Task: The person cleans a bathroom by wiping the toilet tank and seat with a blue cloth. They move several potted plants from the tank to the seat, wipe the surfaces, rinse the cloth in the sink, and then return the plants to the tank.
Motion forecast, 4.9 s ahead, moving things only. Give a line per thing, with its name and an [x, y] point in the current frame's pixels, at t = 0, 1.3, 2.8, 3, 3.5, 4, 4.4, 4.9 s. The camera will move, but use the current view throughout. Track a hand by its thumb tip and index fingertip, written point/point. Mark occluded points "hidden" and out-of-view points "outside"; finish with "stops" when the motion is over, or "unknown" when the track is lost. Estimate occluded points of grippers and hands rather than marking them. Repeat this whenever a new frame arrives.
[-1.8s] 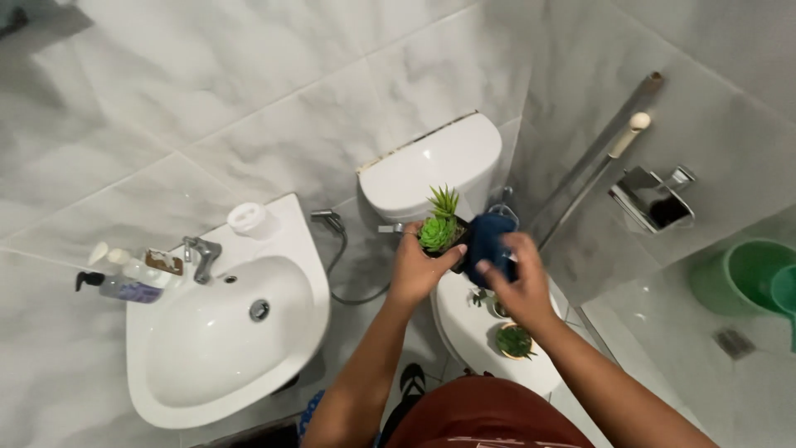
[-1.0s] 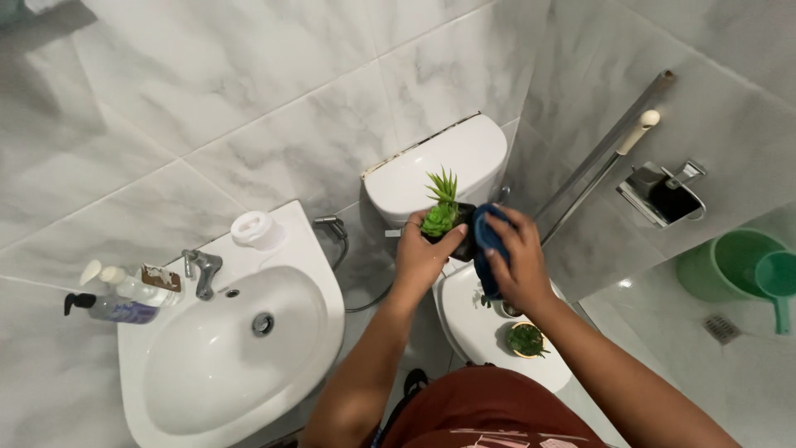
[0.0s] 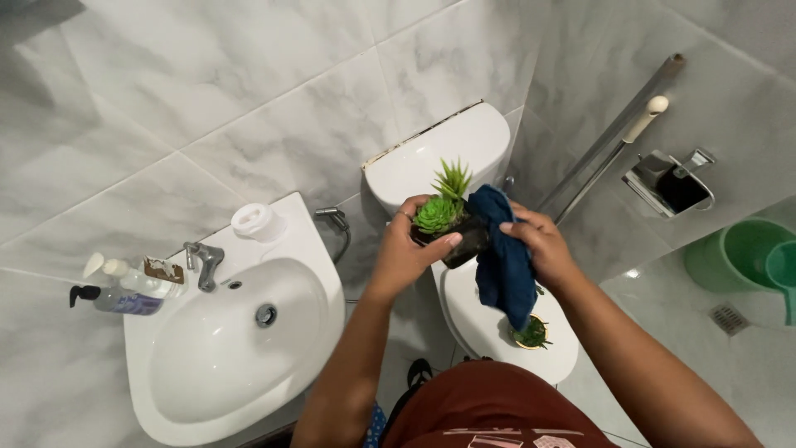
succulent in black square pot: [448, 224] [446, 220] [486, 207] [478, 211] [398, 174] [388, 154] [388, 155] [394, 143]
dark blue cloth: [504, 255] [497, 251] [519, 279] [520, 285] [529, 262] [508, 264] [511, 270] [524, 265]
left hand: [462, 238]/[437, 202] [458, 253]/[435, 198] [513, 236]/[463, 200] [502, 236]/[455, 202] [414, 189]/[382, 173] [401, 171]/[377, 154] [401, 174]/[378, 150] [403, 182]/[370, 170]
right hand: [498, 231]/[491, 216] [494, 230]/[491, 225] [519, 222]/[514, 232] [509, 230]/[507, 244] [531, 214]/[525, 227] [520, 223]/[514, 235] [524, 229]/[517, 242] [544, 227]/[535, 239]

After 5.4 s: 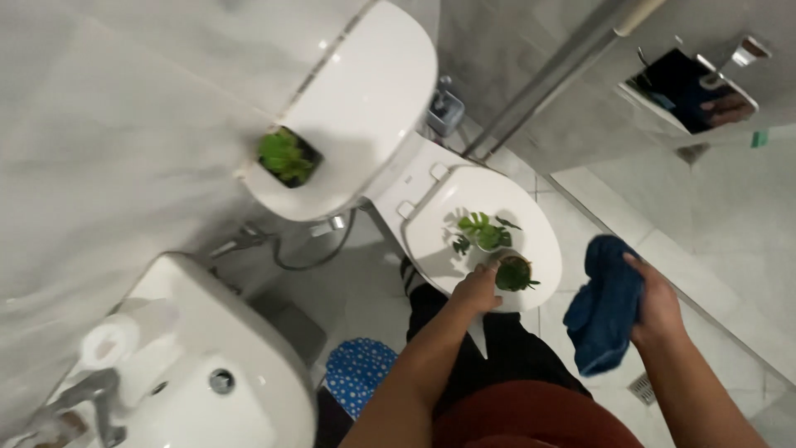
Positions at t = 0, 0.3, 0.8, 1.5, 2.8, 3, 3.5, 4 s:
succulent in patterned gold-rimmed pot: [512, 274] [512, 274] [517, 285] [538, 288] [397, 438] [366, 430] [409, 422] [431, 429]
dark blue cloth: [604, 304] [654, 364] [661, 367] [610, 320] [483, 352] [460, 362] [507, 399] [523, 381]
left hand: [494, 301]/[493, 265] [497, 290]/[511, 259] [505, 284]/[523, 258] [563, 321]/[509, 279] outside outside outside outside
right hand: [632, 260]/[627, 266] [680, 327]/[672, 329] [687, 326]/[672, 333] [601, 303]/[596, 301] [472, 302]/[458, 299] [448, 332]/[445, 328] [464, 357]/[457, 347] [470, 337]/[446, 321]

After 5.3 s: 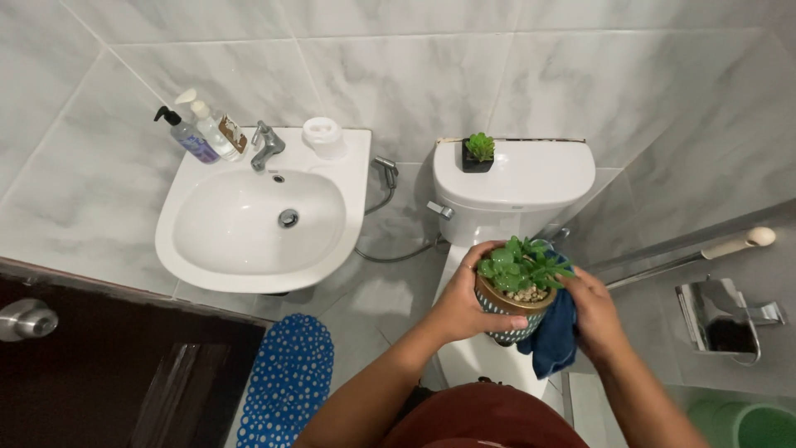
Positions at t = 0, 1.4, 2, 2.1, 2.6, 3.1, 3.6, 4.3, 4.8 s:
succulent in patterned gold-rimmed pot: [517, 287] [494, 252] [491, 247] [490, 245] [501, 257] [517, 270] [510, 254] [516, 266] [531, 251]
dark blue cloth: [555, 327] [531, 289] [524, 291] [523, 283] [525, 283] [553, 301] [529, 314] [524, 339] [516, 323]
left hand: [528, 332]/[504, 248] [520, 281]/[475, 229] [518, 277]/[472, 228] [516, 275]/[472, 229] [520, 292]/[487, 232] [525, 312]/[503, 227] [517, 279]/[490, 211] [514, 312]/[499, 214] [546, 306]/[493, 220]
right hand: [558, 276]/[550, 271] [524, 276]/[524, 277] [515, 289]/[518, 276] [515, 293]/[519, 271] [523, 300]/[524, 276] [561, 279]/[549, 266] [564, 267]/[552, 251] [534, 262]/[518, 253] [564, 254]/[531, 244]

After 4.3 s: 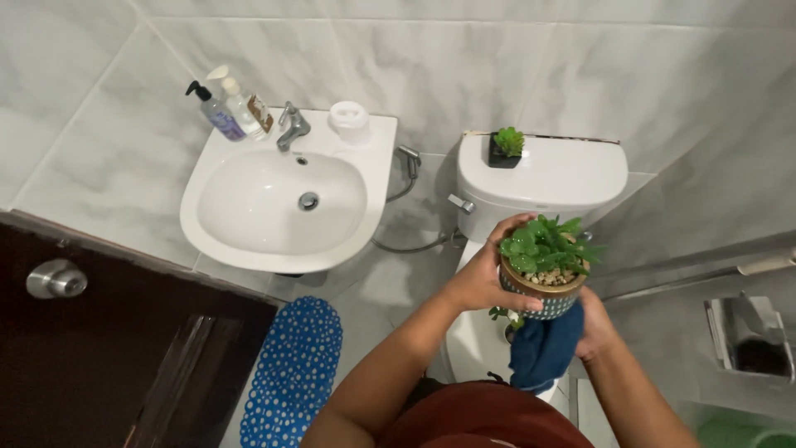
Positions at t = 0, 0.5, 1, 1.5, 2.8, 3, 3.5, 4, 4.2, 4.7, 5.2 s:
succulent in patterned gold-rimmed pot: [544, 268] [560, 256] [519, 245] [528, 287] [557, 279] [555, 257] [568, 258] [560, 199] [554, 181] [546, 161] [545, 160]
dark blue cloth: [545, 345] [537, 328] [533, 329] [578, 284] [596, 293] [598, 298] [619, 297] [564, 266] [559, 239] [548, 216] [549, 216]
left hand: [539, 314]/[529, 216] [574, 308]/[523, 221] [551, 288]/[498, 221] [510, 320]/[514, 241] [560, 311]/[555, 227] [585, 276]/[538, 226] [612, 264]/[547, 246] [579, 218]/[545, 176] [565, 194]/[539, 155] [559, 173]/[531, 140] [564, 174]/[534, 140]
right hand: [560, 267]/[544, 257] [592, 261]/[556, 250] [559, 273]/[546, 280] [575, 265]/[560, 269] [604, 254]/[591, 250] [606, 269]/[595, 263] [596, 307]/[613, 285] [574, 234]/[580, 234] [567, 210]/[571, 206] [560, 186]/[563, 183] [561, 184]/[564, 182]

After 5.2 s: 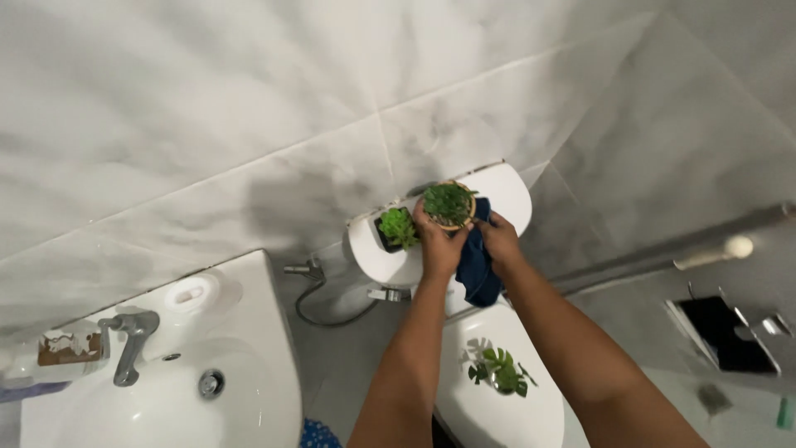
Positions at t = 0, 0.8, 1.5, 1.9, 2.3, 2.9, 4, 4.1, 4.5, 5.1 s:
leafy plant in small white pot: [501, 373] [501, 373] [508, 379] [573, 382] [637, 408] [653, 385] [628, 350] [616, 347] [635, 341] [627, 337]
dark blue cloth: [479, 261] [617, 416] outside [605, 434] [619, 430] [612, 440] [675, 446] [695, 439] [701, 431] [700, 441]
left hand: [475, 228]/[425, 200] [496, 409]/[467, 372] [527, 396]/[509, 378] [601, 415]/[574, 377] outside/[648, 413] outside/[654, 354] [721, 430]/[649, 358] [712, 424]/[633, 354] [697, 430]/[649, 341] [696, 421]/[651, 341]
right hand: [476, 222]/[478, 214] [603, 409]/[600, 396] outside [610, 418]/[597, 408] [628, 388]/[608, 381] [639, 368]/[609, 376] [698, 391]/[685, 390] [680, 421]/[694, 400] [677, 420]/[692, 406] [685, 432]/[693, 406]

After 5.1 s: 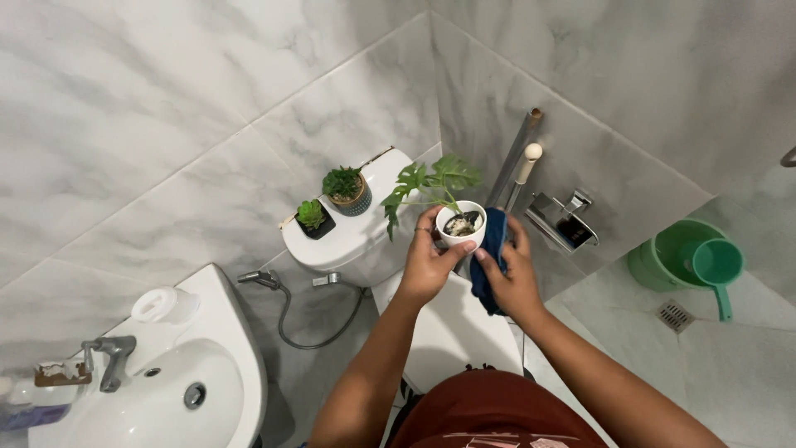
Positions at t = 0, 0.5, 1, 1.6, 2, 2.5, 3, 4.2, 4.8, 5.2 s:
leafy plant in small white pot: [459, 221] [429, 197] [401, 171] [397, 176] [397, 176] [397, 176] hidden hidden hidden hidden
dark blue cloth: [489, 261] [517, 275] [582, 325] [576, 323] [541, 309] [505, 346] [494, 352] [455, 296] [454, 313] [421, 317]
left hand: [475, 246]/[445, 207] [451, 216]/[417, 191] [419, 176]/[389, 161] [428, 201]/[398, 189] [513, 330]/[490, 280] [483, 373]/[473, 341] [484, 395]/[466, 361] [451, 367]/[425, 365] stops
right hand: [476, 258]/[480, 240] [506, 270]/[510, 264] [575, 311]/[579, 307] [569, 307]/[574, 305] [546, 297]/[547, 290] [525, 336]/[522, 329] [525, 361]/[536, 336] [447, 303]/[452, 274] [445, 332]/[441, 304] [409, 327]/[405, 314]

